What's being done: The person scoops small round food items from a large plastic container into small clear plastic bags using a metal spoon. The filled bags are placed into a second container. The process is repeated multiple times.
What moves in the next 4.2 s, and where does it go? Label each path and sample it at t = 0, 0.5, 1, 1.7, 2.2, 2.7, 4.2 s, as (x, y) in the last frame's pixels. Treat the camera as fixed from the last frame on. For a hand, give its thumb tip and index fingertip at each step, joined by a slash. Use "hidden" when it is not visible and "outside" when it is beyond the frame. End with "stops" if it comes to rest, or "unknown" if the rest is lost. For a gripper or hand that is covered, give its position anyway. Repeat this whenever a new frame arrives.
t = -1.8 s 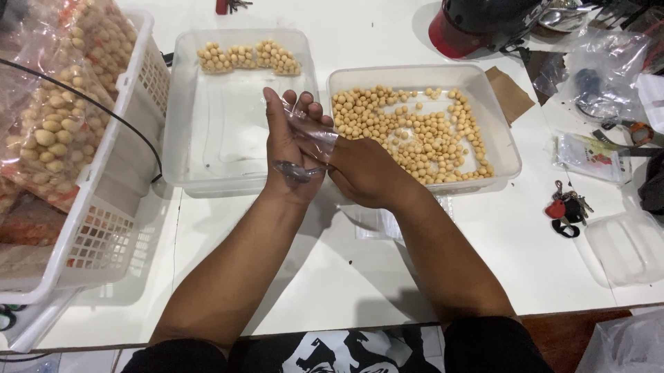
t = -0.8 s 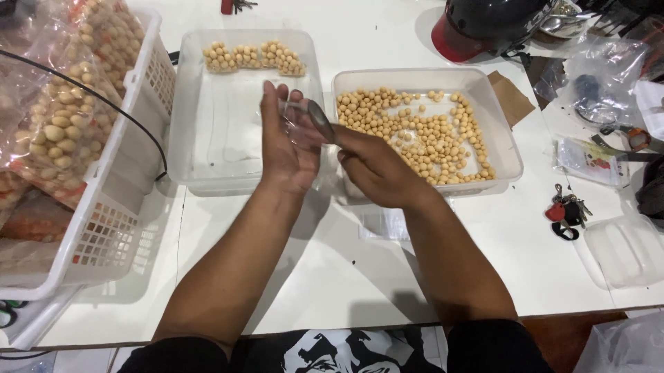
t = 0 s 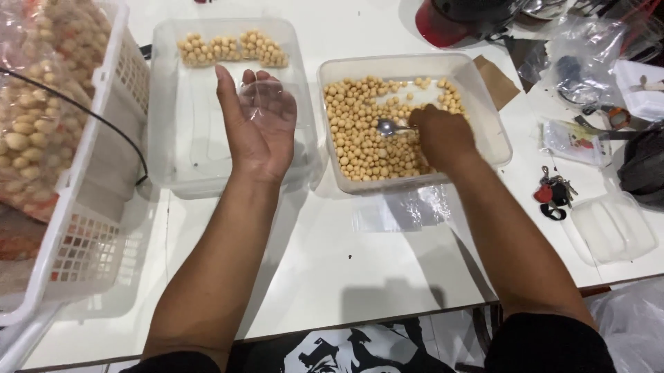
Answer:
metal spoon: (399, 128) (380, 140) (394, 124) (376, 125) (378, 126) (397, 116) (390, 120)
small clear plastic bag: (262, 100) (285, 114) (290, 111) (311, 118) (342, 120) (373, 128) (358, 137)
left hand: (216, 71)/(246, 78) (244, 83)/(266, 89) (251, 84)/(270, 87) (283, 89)/(297, 92) (323, 100)/(328, 96) (353, 110)/(380, 117) (349, 112)/(370, 119)
right hand: (434, 137)/(413, 124) (399, 141)/(395, 144) (422, 120)/(414, 125) (408, 121)/(398, 125) (410, 118)/(398, 119) (425, 106)/(424, 111) (403, 114)/(398, 119)

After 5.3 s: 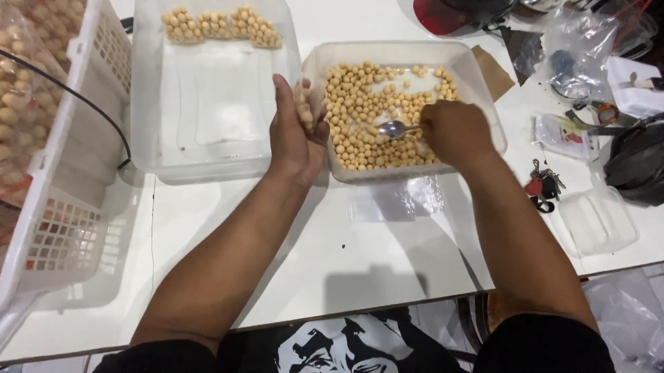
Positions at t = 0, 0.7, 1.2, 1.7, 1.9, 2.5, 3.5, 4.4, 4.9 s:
metal spoon: (405, 128) (398, 111) (401, 72) (389, 66) (394, 52) (402, 124) (398, 113) (387, 73) (418, 5)
small clear plastic bag: (308, 109) (312, 103) (325, 105) (348, 108) (353, 105) (330, 97) (327, 95) (345, 101) (346, 93)
left hand: (274, 76)/(312, 82) (285, 79)/(310, 86) (296, 82)/(318, 87) (316, 92)/(343, 92) (338, 99)/(355, 90) (321, 85)/(331, 76) (309, 82)/(321, 74) (315, 92)/(343, 89) (331, 98)/(342, 86)
right hand: (426, 126)/(425, 127) (422, 114)/(419, 109) (447, 62)/(443, 73) (427, 40)/(436, 48) (433, 21)/(443, 41) (424, 120)/(419, 120) (416, 114)/(415, 113) (420, 57)/(425, 73) (476, 5)/(468, 9)

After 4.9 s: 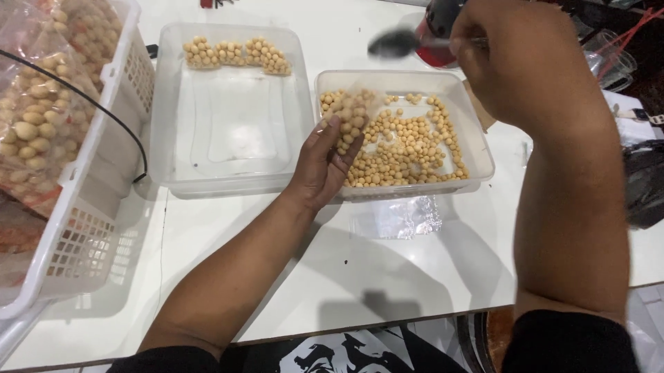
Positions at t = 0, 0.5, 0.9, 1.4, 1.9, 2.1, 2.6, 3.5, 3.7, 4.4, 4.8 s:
metal spoon: (417, 42) (411, 57) (403, 75) (411, 87) (390, 91) (399, 85) (400, 88) (394, 89) stops
small clear plastic bag: (351, 116) (356, 115) (369, 124) (375, 126) (336, 108) (279, 64) (244, 57) (236, 65) (239, 67) (194, 60) (192, 69)
left hand: (337, 120)/(346, 109) (343, 120)/(346, 109) (379, 148)/(365, 104) (362, 133)/(363, 116) (320, 88)/(320, 89) (261, 49)/(263, 55) (238, 33)/(236, 41) (218, 41)/(212, 32) (214, 38)/(219, 42) (175, 35)/(187, 36) (184, 53)/(187, 24)
right hand: (468, 44)/(461, 48) (377, 92)/(379, 91) (380, 102)/(381, 101) (381, 105)/(380, 109) (377, 106)/(380, 103) (389, 103)/(391, 104) stops

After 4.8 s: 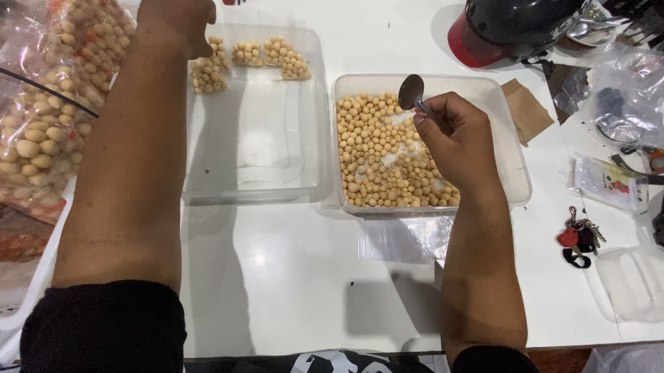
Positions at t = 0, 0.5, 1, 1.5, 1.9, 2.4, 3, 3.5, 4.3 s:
metal spoon: (417, 100) (419, 99) (422, 100) (421, 99) (421, 99) (439, 88) (484, 139) (475, 152) (399, 155)
small clear plastic bag: hidden hidden hidden hidden hidden hidden (389, 246) (363, 200) (360, 207)
small clear plastic bag: hidden hidden hidden hidden hidden hidden hidden (367, 221) (336, 287)
small bag of round snacks: (295, 67) (295, 67) (293, 65) (248, 54) (237, 66) (237, 71) (239, 78) stops
left hand: (206, 52)/(210, 21) (262, 36)/(254, 14) (279, 34)/(287, 41) (227, 28)/(234, 32) (224, 33)/(226, 31) unknown
right hand: (417, 117)/(419, 118) (419, 117)/(420, 116) (422, 116)/(424, 118) (420, 116)/(422, 116) (421, 116)/(422, 116) (458, 104)/(445, 108) (509, 152)/(506, 152) (484, 174)/(490, 171) (375, 185)/(371, 178)

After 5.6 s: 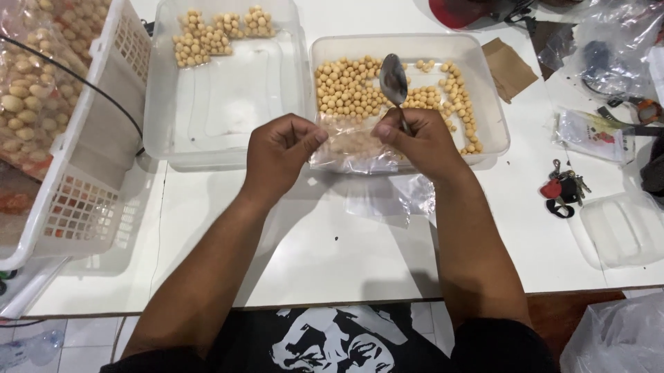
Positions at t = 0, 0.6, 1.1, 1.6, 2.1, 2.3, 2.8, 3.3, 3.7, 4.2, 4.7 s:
metal spoon: (396, 98) (409, 109) (376, 120) (353, 64) (350, 46) (397, 19) (421, 17) (344, 54) (341, 42) (330, 53) (341, 63)
small clear plastic bag: (353, 145) (363, 159) (359, 152) (335, 112) (328, 100) (335, 78) (347, 75) (324, 86) (326, 83) (316, 93) (319, 82)
small clear plastic bag: (355, 153) (373, 201) (329, 249) stops
left hand: (325, 132)/(321, 136) (303, 166)/(302, 155) (295, 157)/(295, 156) (296, 118)/(293, 105) (320, 95)/(315, 76) (335, 110)/(332, 81) (309, 78)/(303, 86) (318, 77)/(321, 87) (306, 89)/(310, 98) (312, 84)/(305, 92) (315, 92)/(335, 77)
right hand: (376, 129)/(378, 135) (392, 144)/(397, 147) (389, 153)/(381, 143) (356, 98)/(342, 93) (332, 90)/(342, 95) (367, 57)/(370, 66) (386, 49)/(394, 68) (329, 89)/(329, 84) (341, 74)/(339, 72) (320, 93)/(327, 87) (349, 76)/(344, 74)

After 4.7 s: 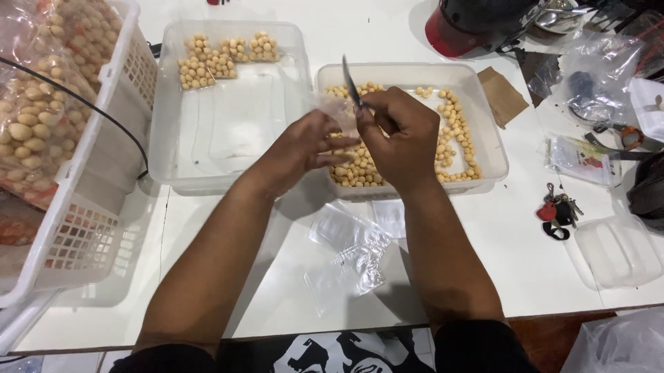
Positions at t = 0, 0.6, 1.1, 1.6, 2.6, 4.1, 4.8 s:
metal spoon: (355, 95) (312, 128) (323, 137) (304, 120) (325, 139) (336, 128) (335, 140)
small clear plastic bag: (332, 112) (288, 118) (269, 108) (287, 120) (303, 119) (300, 124) (320, 135)
left hand: (330, 123)/(345, 106) (252, 77)/(276, 78) (256, 83)/(266, 72) (244, 84)/(267, 75) (289, 95)/(288, 75) (314, 114)/(307, 99) (290, 107)/(311, 84)
right hand: (362, 107)/(358, 106) (325, 148)/(326, 119) (350, 143)/(350, 149) (332, 128)/(330, 131) (352, 138)/(349, 145) (360, 147)/(355, 138) (362, 153)/(341, 138)

